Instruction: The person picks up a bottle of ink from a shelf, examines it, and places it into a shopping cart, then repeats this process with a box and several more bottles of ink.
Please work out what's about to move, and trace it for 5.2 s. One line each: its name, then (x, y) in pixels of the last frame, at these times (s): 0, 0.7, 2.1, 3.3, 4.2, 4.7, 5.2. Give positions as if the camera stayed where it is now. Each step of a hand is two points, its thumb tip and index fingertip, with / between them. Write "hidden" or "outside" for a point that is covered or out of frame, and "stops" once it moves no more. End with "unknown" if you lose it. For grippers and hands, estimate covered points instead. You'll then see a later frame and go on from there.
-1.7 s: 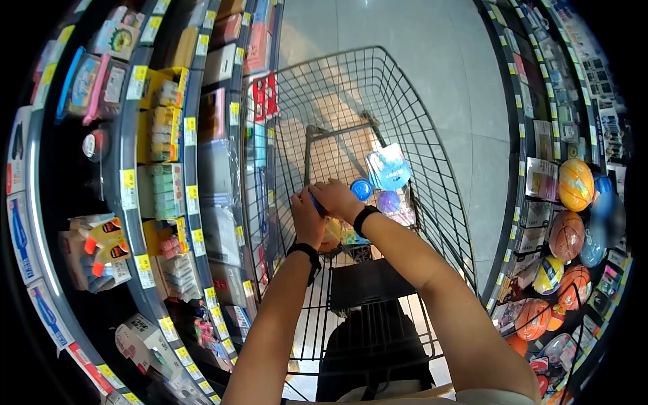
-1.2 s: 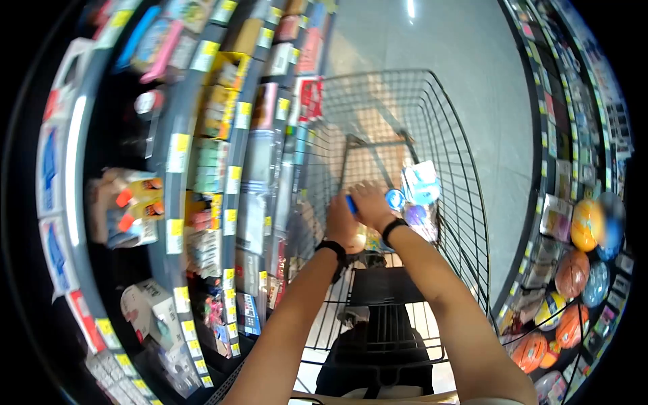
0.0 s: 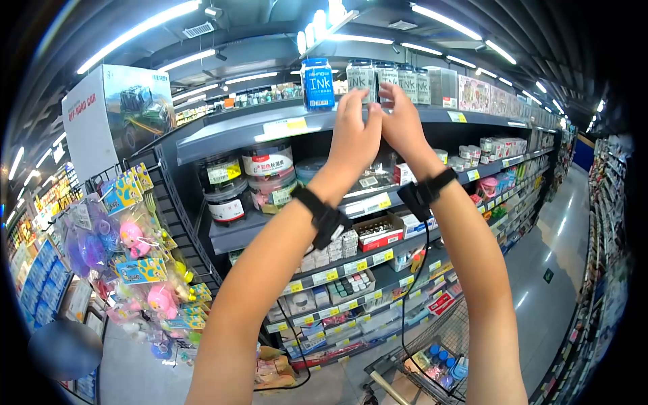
clear ink jar with dark blue lid: (360, 81) (362, 71) (414, 375) (466, 343) (483, 340) (463, 338) (455, 346)
left hand: (376, 107)/(366, 92) (372, 76)/(339, 67) (406, 380)/(401, 363) (461, 348)/(467, 338) (475, 323)/(482, 340) (454, 319)/(465, 333) (449, 328)/(458, 342)
right hand: (370, 104)/(382, 84) (370, 83)/(379, 73) (419, 386)/(423, 363) (467, 350)/(473, 344) (481, 344)/(494, 331) outside outside

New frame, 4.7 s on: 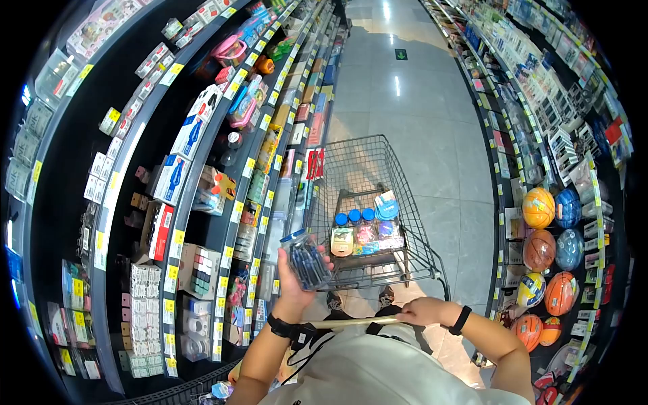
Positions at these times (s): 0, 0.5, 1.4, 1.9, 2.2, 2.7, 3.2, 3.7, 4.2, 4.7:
clear ink jar with dark blue lid: (306, 260) (312, 268) (344, 263) (339, 263) (334, 263) (365, 252) (376, 266) (364, 282) (350, 289) (330, 297)
wire shopping cart: (367, 218) (374, 215) (393, 215) (399, 209) (407, 206) (421, 229) (425, 236) (411, 242) stops
left hand: (275, 247)/(312, 238) (284, 255)/(318, 250) (322, 247)/(347, 244) (319, 247)/(344, 247) (327, 250)/(342, 248) (367, 242)/(374, 246) (387, 260)/(383, 261) (372, 274)/(370, 280) (356, 281)/(356, 284) (329, 316)/(349, 270)
right hand: (396, 317)/(407, 316) (431, 300)/(440, 303) (481, 247)/(499, 227) (471, 253)/(485, 238) (484, 245)/(499, 226) (509, 259)/(524, 247) (520, 253)/(521, 253) (513, 249)/(519, 243) (482, 217)/(495, 205) (297, 171)/(292, 164)

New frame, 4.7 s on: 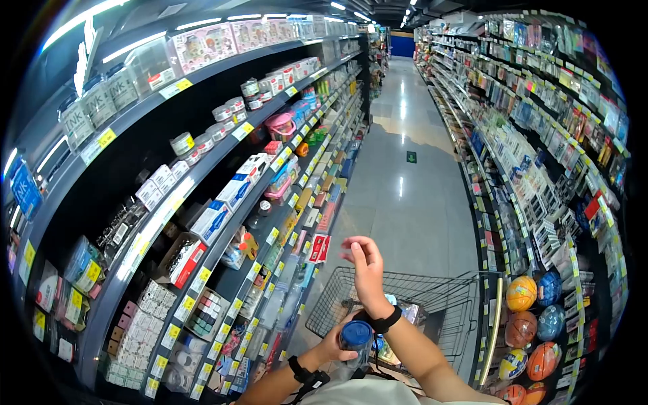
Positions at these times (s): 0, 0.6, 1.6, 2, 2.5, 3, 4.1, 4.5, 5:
clear ink jar with dark blue lid: (355, 342) (352, 347) (378, 324) (387, 328) (372, 321) (374, 322) hidden hidden hidden
left hand: (356, 354)/(370, 324) (351, 360)/(365, 322) (377, 313)/(377, 311) (380, 319)/(377, 318) (366, 334)/(368, 319) (369, 332)/(374, 320) (354, 299)/(352, 290) (222, 266)/(217, 256) (61, 128)/(45, 117)
right hand: (353, 245)/(348, 240) (343, 262)/(343, 264) (381, 321)/(380, 310) (396, 313)/(380, 318) (368, 330)/(374, 317) (370, 330)/(378, 319) (370, 292)/(374, 284) (250, 270)/(245, 260) (72, 136)/(78, 108)

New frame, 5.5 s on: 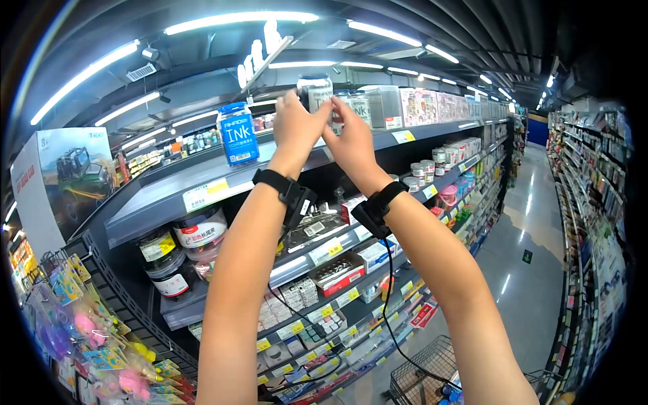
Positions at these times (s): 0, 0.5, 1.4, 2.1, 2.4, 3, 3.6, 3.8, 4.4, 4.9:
clear ink jar with dark blue lid: (315, 97) (437, 276) (485, 369) (482, 356) (486, 353) (482, 358) (488, 356) (488, 359) (482, 361) (500, 333)
left hand: (329, 102)/(296, 94) (436, 293)/(424, 258) (479, 372)/(479, 364) (479, 358)/(482, 350) (486, 349)/(486, 348) (479, 351)/(488, 367) (486, 346)/(492, 362) (488, 346)/(491, 361) (482, 349)/(483, 364) (493, 345)/(497, 323)
right hand: (321, 123)/(333, 100) (436, 306)/(451, 268) (483, 382)/(497, 367) (482, 363)/(491, 357) (489, 359)/(495, 353) (495, 350)/(488, 358) (499, 354)/(492, 351) (498, 357)/(491, 352) (491, 358)/(484, 355) (496, 346)/(503, 335)

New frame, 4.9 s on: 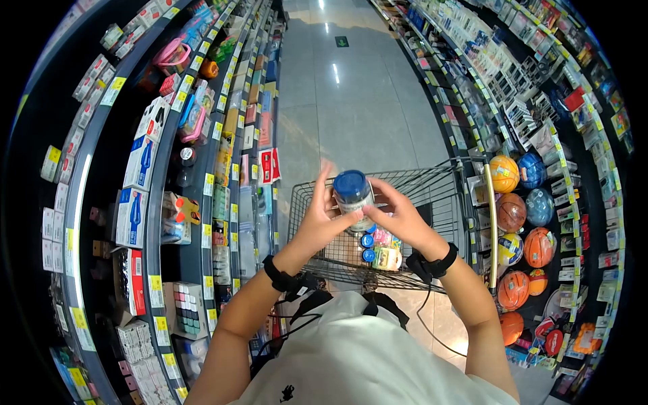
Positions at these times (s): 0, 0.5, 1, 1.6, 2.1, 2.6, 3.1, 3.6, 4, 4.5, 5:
clear ink jar with dark blue lid: (354, 198) (356, 229) (347, 237) (349, 233) (354, 260) stops
left hand: (359, 214)/(340, 171) (352, 243)/(357, 222) (342, 245)/(348, 232) (349, 249)/(346, 235) (288, 202)/(279, 190) unknown
right hand: (365, 212)/(365, 181) (354, 245)/(359, 226) (345, 248)/(353, 234) (348, 240)/(355, 228) (274, 181)/(277, 185) unknown

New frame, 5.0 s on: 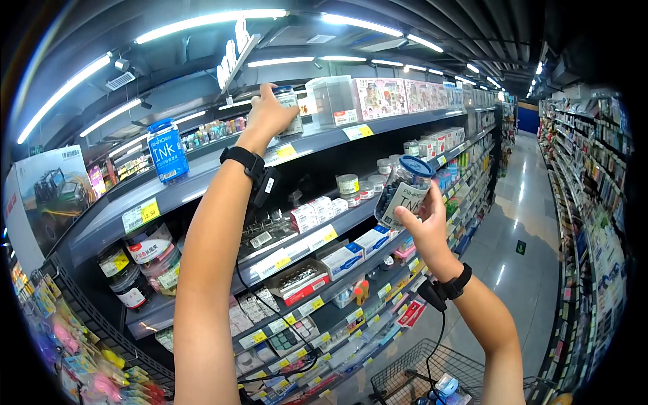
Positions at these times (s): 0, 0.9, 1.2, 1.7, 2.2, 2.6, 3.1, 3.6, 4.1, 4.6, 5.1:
clear ink jar with dark blue lid: (404, 192) (435, 298) (429, 363) (437, 391) (439, 384) (451, 381) (462, 385) (456, 390) (453, 389) (431, 399) outside
left hand: (297, 108)/(270, 88) (411, 335)/(405, 285) (420, 381)/(424, 364) (432, 397)/(435, 387) (432, 385)/(439, 382) (447, 377)/(455, 377) (465, 371)/(474, 391) (466, 372)/(474, 396) (459, 371)/(463, 388) outside/(436, 393) outside/(414, 402)
right hand: (397, 209)/(412, 179) (432, 317)/(442, 278) (437, 366)/(443, 353) (450, 375)/(446, 372) (457, 371)/(455, 369) (469, 366)/(470, 364) (483, 369)/(485, 365) (484, 367)/(478, 390) (478, 370)/(470, 376) (430, 402)/(440, 393) outside/(424, 402)

